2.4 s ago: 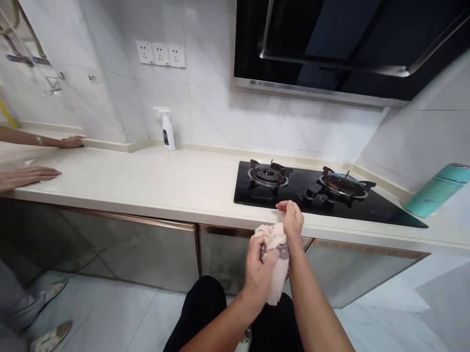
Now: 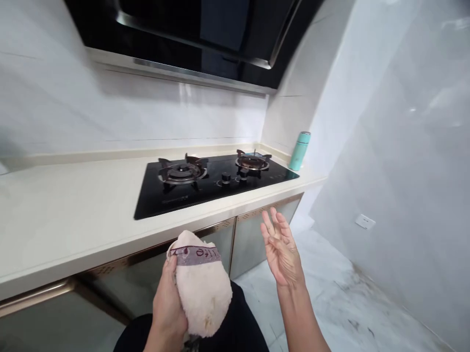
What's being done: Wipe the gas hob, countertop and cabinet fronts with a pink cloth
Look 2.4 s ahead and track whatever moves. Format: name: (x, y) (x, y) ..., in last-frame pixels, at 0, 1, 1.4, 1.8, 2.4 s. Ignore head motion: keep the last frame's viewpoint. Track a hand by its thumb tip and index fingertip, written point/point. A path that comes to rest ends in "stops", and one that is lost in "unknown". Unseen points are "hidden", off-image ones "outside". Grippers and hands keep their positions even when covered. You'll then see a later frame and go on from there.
pink cloth with purple stripe: (201, 284) (228, 271) (231, 266) (231, 274) (251, 265)
left hand: (176, 256)/(179, 253) (215, 248)/(213, 248) (218, 246)/(226, 242) (216, 249)/(218, 249) (234, 243)/(231, 243)
right hand: (271, 235)/(277, 216) (352, 255)/(348, 255) (386, 271)/(351, 273) (345, 259)/(326, 263) (270, 249)/(262, 245)

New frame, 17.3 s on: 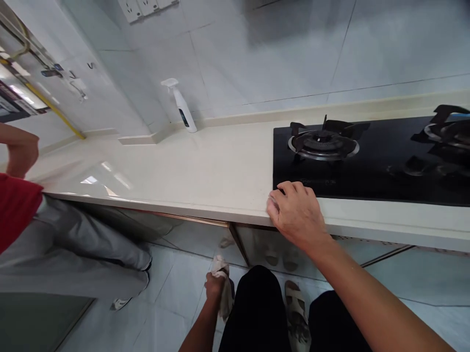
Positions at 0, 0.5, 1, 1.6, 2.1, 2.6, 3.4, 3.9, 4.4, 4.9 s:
pink cloth with purple stripe: (226, 257) (218, 280) (220, 267) (223, 252) (233, 250) hidden hidden (245, 236) (214, 270) (244, 248)
right hand: (274, 198)/(275, 198) (220, 298)/(226, 257) (222, 274)/(220, 255) (228, 256)/(227, 241) (233, 250)/(241, 232) unknown

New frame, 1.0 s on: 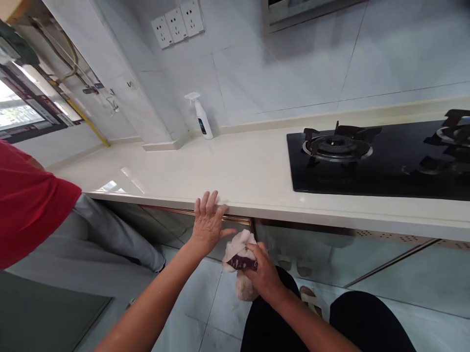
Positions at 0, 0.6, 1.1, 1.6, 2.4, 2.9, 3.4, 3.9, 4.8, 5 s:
pink cloth with purple stripe: (242, 260) (241, 249) (252, 245) hidden hidden (261, 235) (234, 265) (260, 246) (319, 233) (284, 230)
left hand: (235, 225)/(225, 203) (230, 214)/(230, 196) (230, 215)/(230, 196) (230, 215)/(230, 197) (231, 213)/(229, 195) (233, 213)/(229, 196) (232, 213)/(229, 196) (231, 212)/(228, 197) (241, 209)/(236, 188) (252, 208)/(248, 188)
right hand: (244, 266)/(241, 249) (246, 253)/(244, 238) (253, 245)/(259, 229) unknown

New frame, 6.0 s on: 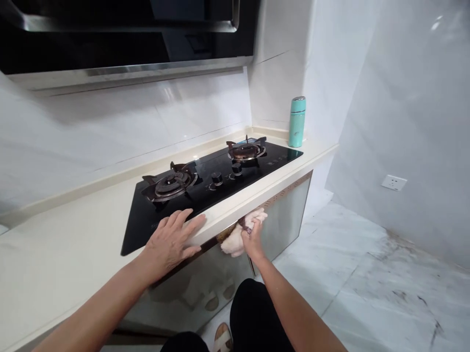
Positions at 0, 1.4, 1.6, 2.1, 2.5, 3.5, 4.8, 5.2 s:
pink cloth with purple stripe: (242, 233) hidden (290, 229) (302, 238) (314, 290) (322, 306) (327, 291) (317, 278)
left hand: (196, 241)/(202, 218) (203, 232)/(210, 214) (203, 233)/(210, 214) (226, 249)/(233, 232) (300, 277)/(293, 257) (319, 305)/(317, 294) (308, 263)/(296, 244) (282, 245)/(276, 252)

